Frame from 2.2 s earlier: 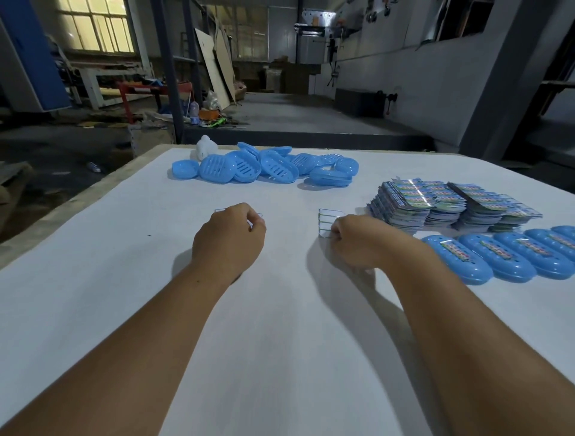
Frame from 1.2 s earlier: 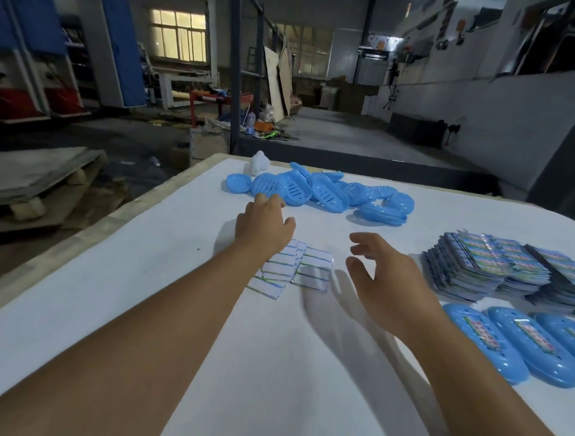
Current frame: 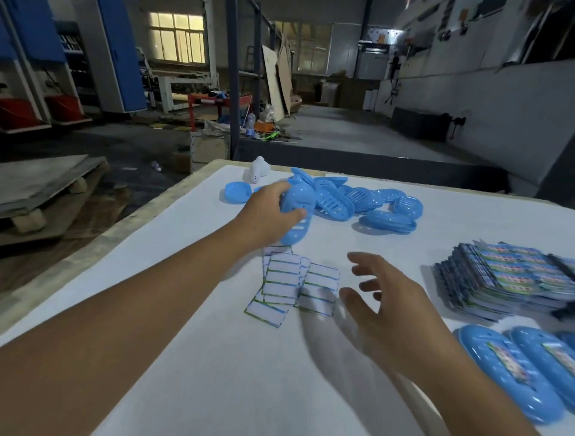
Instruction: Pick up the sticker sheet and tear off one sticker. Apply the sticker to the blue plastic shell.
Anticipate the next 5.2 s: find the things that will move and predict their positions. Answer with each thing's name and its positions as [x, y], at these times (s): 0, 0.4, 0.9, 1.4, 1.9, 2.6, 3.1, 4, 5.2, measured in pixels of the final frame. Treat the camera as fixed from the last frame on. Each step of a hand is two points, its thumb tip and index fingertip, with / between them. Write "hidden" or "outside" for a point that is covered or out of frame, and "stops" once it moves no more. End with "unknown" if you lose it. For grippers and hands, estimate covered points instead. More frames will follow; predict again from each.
blue slotted plastic shell: [297, 212] [352, 273] [369, 321] [381, 328] [385, 333] [375, 355] stops
colorful sticker sheet: [508, 268] [508, 268] [508, 268] [501, 262] [477, 257] [324, 256] [361, 292] [344, 295] hidden
small colorful sticker: hidden hidden hidden hidden hidden hidden [357, 260] [352, 264] [353, 278]
left hand: [303, 208]/[299, 200] [351, 262]/[345, 257] [355, 317]/[353, 282] [360, 320]/[356, 286] [361, 315]/[356, 283] [322, 260]/[326, 263] [342, 261]/[343, 272] [321, 260]/[323, 276] [347, 271]/[351, 275]
right hand: [339, 290]/[344, 254] [340, 294]/[353, 249] [358, 331]/[360, 292] [514, 293]/[510, 296] [502, 285]/[493, 286] [322, 320]/[335, 307] [375, 259]/[385, 260] [372, 260]/[376, 285] [364, 269]/[369, 287]

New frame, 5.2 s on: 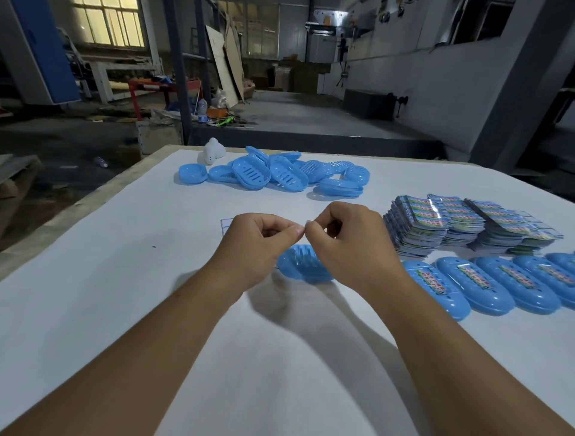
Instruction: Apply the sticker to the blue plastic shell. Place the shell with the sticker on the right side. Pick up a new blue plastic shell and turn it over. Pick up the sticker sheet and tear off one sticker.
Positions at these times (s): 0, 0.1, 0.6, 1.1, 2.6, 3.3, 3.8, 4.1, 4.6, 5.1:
blue slotted plastic shell: [305, 264] [305, 264] [305, 264] [305, 264] [313, 265] [380, 303] [453, 280] stops
small colorful sticker: [303, 230] [304, 230] [305, 222] [311, 234] [312, 253] hidden hidden hidden hidden [447, 275]
left hand: [297, 225]/[302, 228] [299, 226]/[303, 228] [294, 222]/[293, 231] [299, 229]/[297, 241] [303, 246]/[284, 243] [280, 224]/[277, 240] [279, 224]/[276, 240] [283, 223]/[279, 239] [240, 186]/[242, 176] [255, 177]/[256, 179]
right hand: [312, 221]/[317, 235] [312, 221]/[316, 236] [311, 217]/[313, 231] [325, 228]/[345, 249] [316, 249]/[336, 238] [345, 279]/[377, 277] [408, 266]/[388, 257] [365, 260]/[348, 243] [341, 260]/[327, 244] [327, 261]/[323, 245]

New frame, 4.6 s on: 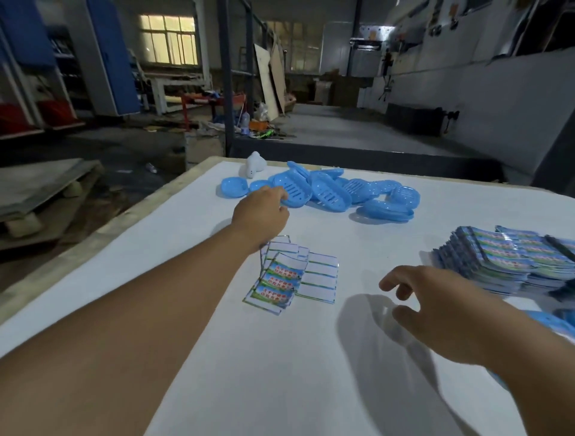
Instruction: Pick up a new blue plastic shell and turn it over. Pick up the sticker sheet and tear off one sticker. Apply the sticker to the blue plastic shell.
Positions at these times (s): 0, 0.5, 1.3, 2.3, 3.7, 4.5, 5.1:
colorful sticker sheet: [278, 280] [278, 280] hidden [294, 266] [343, 261] [287, 270] hidden
blue slotted plastic shell: [292, 188] [296, 184] [352, 242] [353, 293] [359, 308] stops
small colorful sticker: hidden hidden hidden hidden [346, 251] [363, 250] [348, 264]
left hand: [281, 204]/[283, 194] [296, 195]/[296, 197] [317, 250]/[321, 244] [283, 253]/[283, 246] [319, 244]/[323, 256] [266, 247]/[258, 262] [347, 260]/[346, 277]
right hand: [392, 300]/[375, 277] [377, 299]/[371, 279] [347, 271]/[362, 217] [352, 294]/[360, 258] [362, 248]/[357, 269] [384, 253]/[385, 269] [353, 262]/[367, 279]

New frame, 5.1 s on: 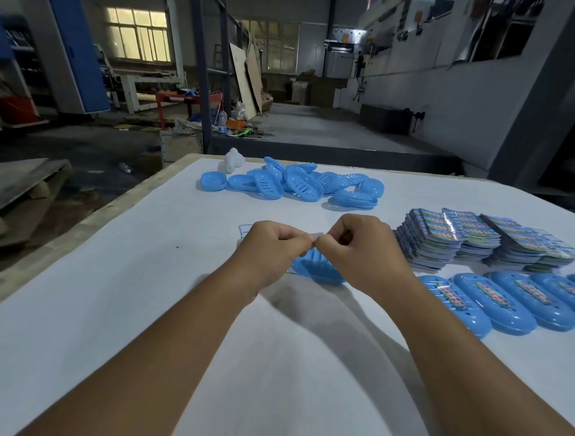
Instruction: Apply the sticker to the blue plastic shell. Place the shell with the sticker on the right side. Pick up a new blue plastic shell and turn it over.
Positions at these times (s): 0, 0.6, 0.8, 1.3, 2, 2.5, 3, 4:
blue slotted plastic shell: [318, 267] [318, 267] [318, 267] [318, 267] [318, 267] [327, 270] [329, 271] [473, 308]
small colorful sticker: [315, 237] [311, 230] [316, 234] [320, 235] [322, 255] [324, 253] [329, 261] hidden
left hand: [314, 234]/[314, 248] [306, 226]/[307, 237] [310, 226]/[305, 239] [310, 226]/[306, 240] [308, 248]/[298, 265] [317, 250]/[303, 252] [288, 218]/[283, 245] [272, 204]/[269, 214]
right hand: [320, 236]/[331, 249] [311, 233]/[306, 241] [326, 228]/[324, 239] [334, 229]/[339, 247] [331, 252]/[341, 267] [329, 250]/[346, 256] [313, 270]/[311, 236] [398, 277]/[384, 265]

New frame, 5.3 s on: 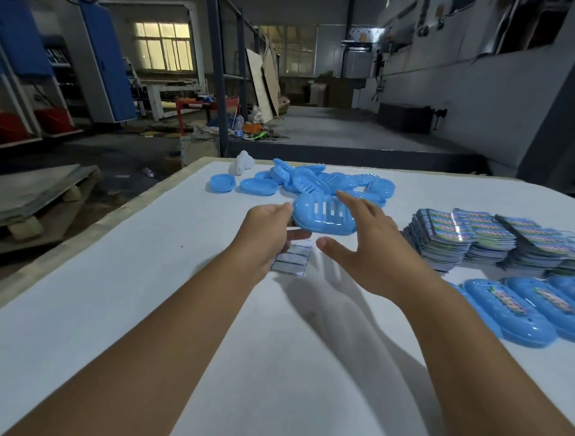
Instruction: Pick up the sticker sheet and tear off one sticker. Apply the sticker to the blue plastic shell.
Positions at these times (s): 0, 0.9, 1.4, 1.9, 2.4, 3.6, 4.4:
colorful sticker sheet: hidden [259, 246] [314, 226] [321, 226] [320, 227] [258, 238] hidden
blue slotted plastic shell: [325, 214] [311, 267] stops
small colorful sticker: hidden hidden hidden hidden [318, 235] [331, 232] [315, 232]
left hand: [285, 205]/[300, 211] [243, 234]/[244, 219] [300, 223]/[286, 216] [305, 224]/[289, 214] [308, 233]/[292, 219] [246, 241]/[244, 243] [312, 223]/[312, 233]
right hand: [318, 238]/[338, 189] [308, 268]/[323, 236] [324, 225]/[326, 210] [331, 220]/[335, 206] [315, 230]/[323, 244] [348, 227]/[350, 245] [313, 228]/[315, 243]

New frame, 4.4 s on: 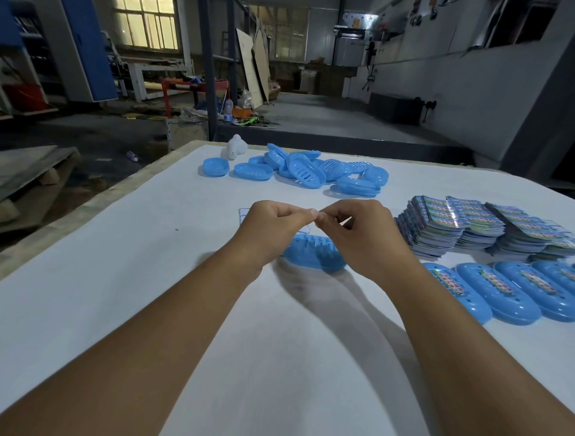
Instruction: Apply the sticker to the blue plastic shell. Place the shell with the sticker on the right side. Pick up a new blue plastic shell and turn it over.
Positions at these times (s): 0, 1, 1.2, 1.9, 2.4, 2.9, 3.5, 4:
blue slotted plastic shell: [314, 253] [314, 253] [314, 253] [317, 257] [303, 250] [386, 291] [464, 281] [464, 281]
small colorful sticker: [317, 216] [317, 233] [316, 242] [317, 242] [307, 242] hidden hidden hidden
left hand: [315, 207]/[314, 217] [310, 230]/[307, 238] [308, 236]/[304, 247] [317, 238]/[297, 244] [278, 213]/[280, 216] [280, 227]/[275, 225] [280, 228]/[275, 226] [280, 206]/[281, 210]
right hand: [315, 212]/[317, 227] [327, 226]/[342, 244] [325, 236]/[340, 251] [318, 236]/[342, 246] [301, 243]/[302, 218] [351, 269]/[371, 268] [412, 260]/[392, 257] [342, 258]/[331, 247]

